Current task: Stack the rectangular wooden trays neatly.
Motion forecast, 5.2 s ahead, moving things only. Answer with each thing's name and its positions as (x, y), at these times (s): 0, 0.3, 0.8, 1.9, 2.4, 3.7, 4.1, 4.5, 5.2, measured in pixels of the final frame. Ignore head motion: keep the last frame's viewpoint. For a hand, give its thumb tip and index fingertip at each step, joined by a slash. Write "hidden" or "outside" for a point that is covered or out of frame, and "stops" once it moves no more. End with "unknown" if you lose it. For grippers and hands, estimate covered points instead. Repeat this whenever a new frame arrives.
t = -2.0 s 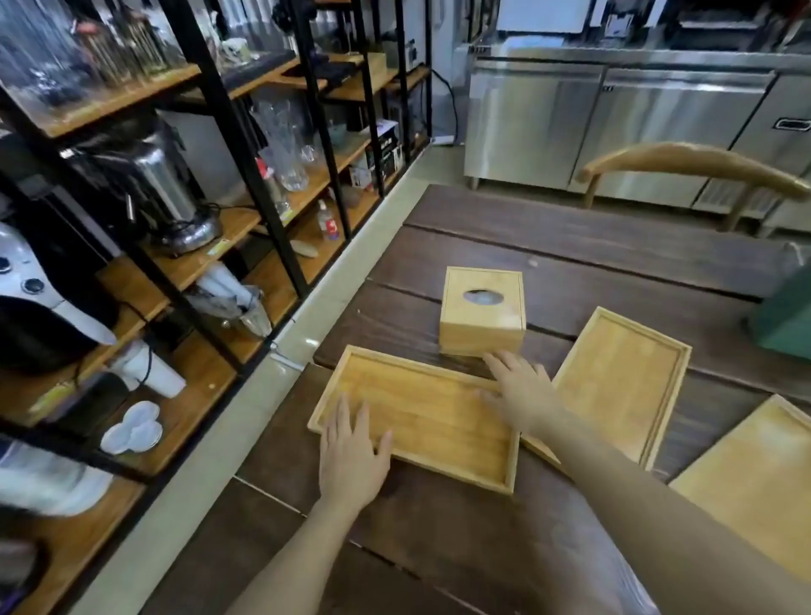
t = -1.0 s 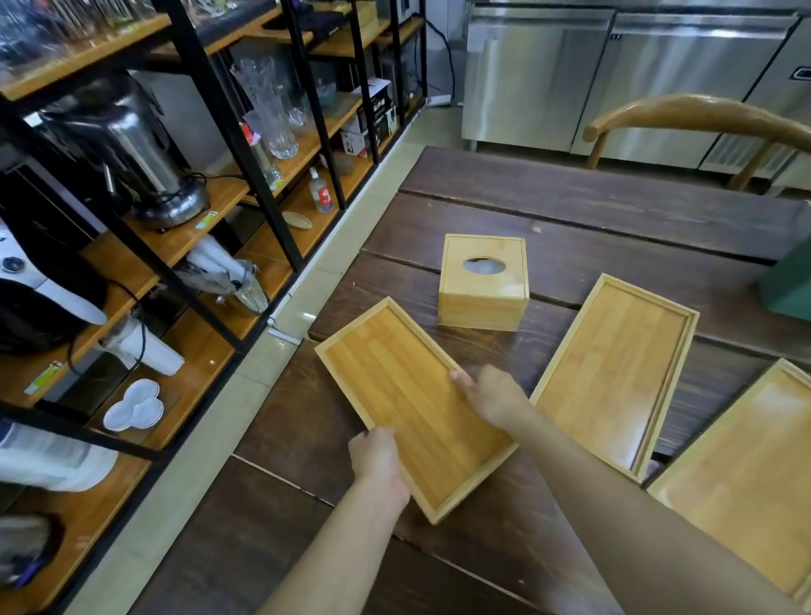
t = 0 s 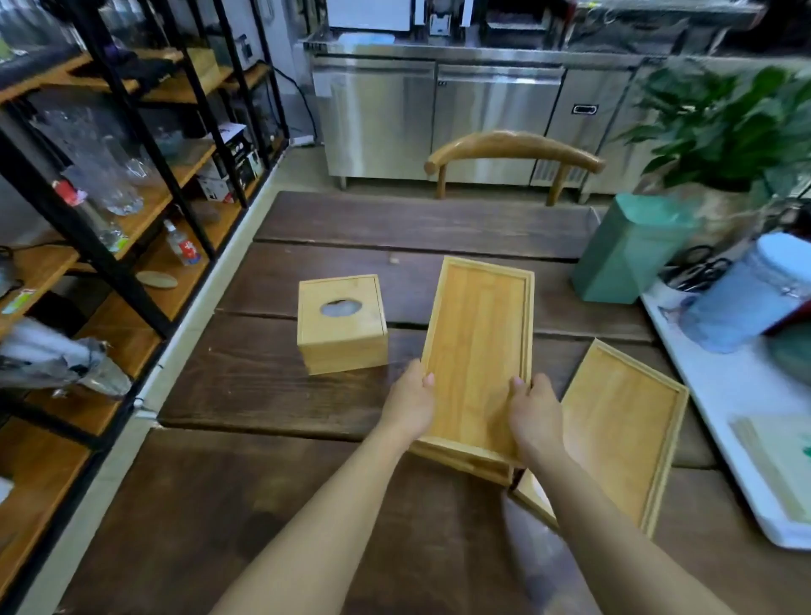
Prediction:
rectangular wooden tray: (479, 355) (477, 374) (476, 380) (632, 433) (631, 445) (630, 446) (643, 401) (656, 389) (659, 382)
rectangular wooden tray: (463, 465) (463, 465) hidden (594, 523) (592, 541) hidden hidden hidden hidden
left hand: (430, 368)/(436, 368) (430, 383)/(435, 376) (429, 386)/(434, 389) (576, 430)/(576, 410) (568, 437)/(549, 450) (592, 440)/(569, 392) (610, 404)/(590, 361) (627, 401)/(597, 362) (637, 394)/(598, 364)
right hand: (520, 374)/(522, 382) (519, 394)/(522, 397) (490, 394)/(511, 403) (671, 461)/(668, 463) (662, 484)/(660, 486) (660, 473)/(668, 440) (680, 420)/(670, 399) (702, 420)/(707, 394) (704, 430)/(711, 396)

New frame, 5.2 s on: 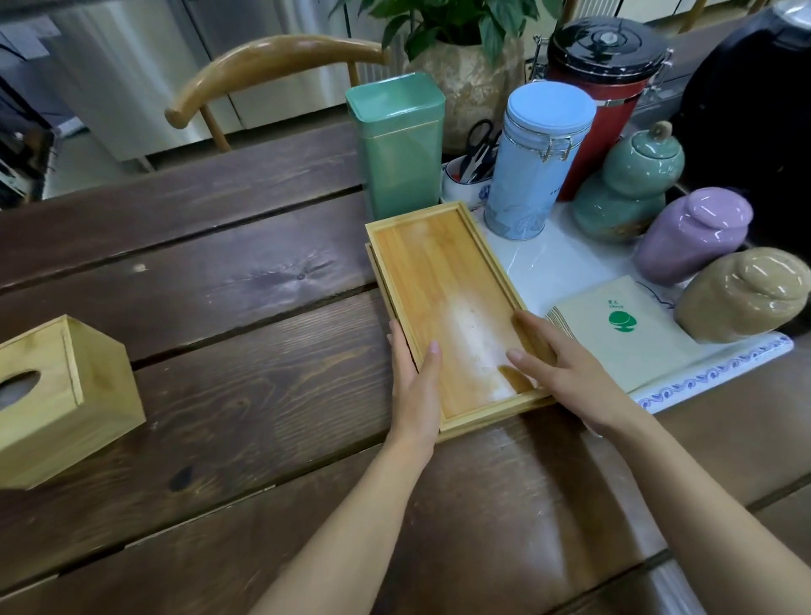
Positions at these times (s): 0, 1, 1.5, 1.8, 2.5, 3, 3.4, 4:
left hand: (435, 336)/(397, 312) (461, 439)/(402, 385) (456, 457)/(422, 405) (478, 434)/(416, 388) (457, 420)/(418, 395) (473, 434)/(422, 389) (426, 341)/(395, 320) (376, 235)/(372, 238)
right hand: (505, 351)/(511, 304) (531, 423)/(524, 339) (538, 403)/(531, 332) (524, 416)/(526, 337) (524, 408)/(529, 331) (526, 414)/(528, 327) (512, 322)/(497, 304) (457, 221)/(451, 223)

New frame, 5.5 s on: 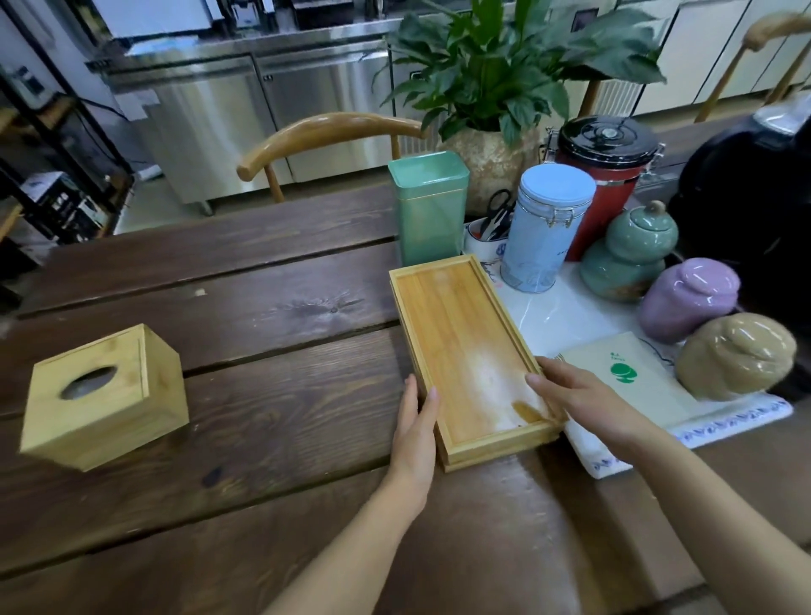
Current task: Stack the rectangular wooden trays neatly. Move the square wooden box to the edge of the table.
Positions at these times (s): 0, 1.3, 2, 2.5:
rectangular wooden tray: (471, 353) (338, 334) hidden hidden
square wooden tissue box: (104, 396) (69, 415) outside outside
left hand: (435, 383)/(414, 366) (28, 420)/(38, 401) outside outside
right hand: (526, 379)/(516, 362) (46, 390)/(101, 366) outside outside

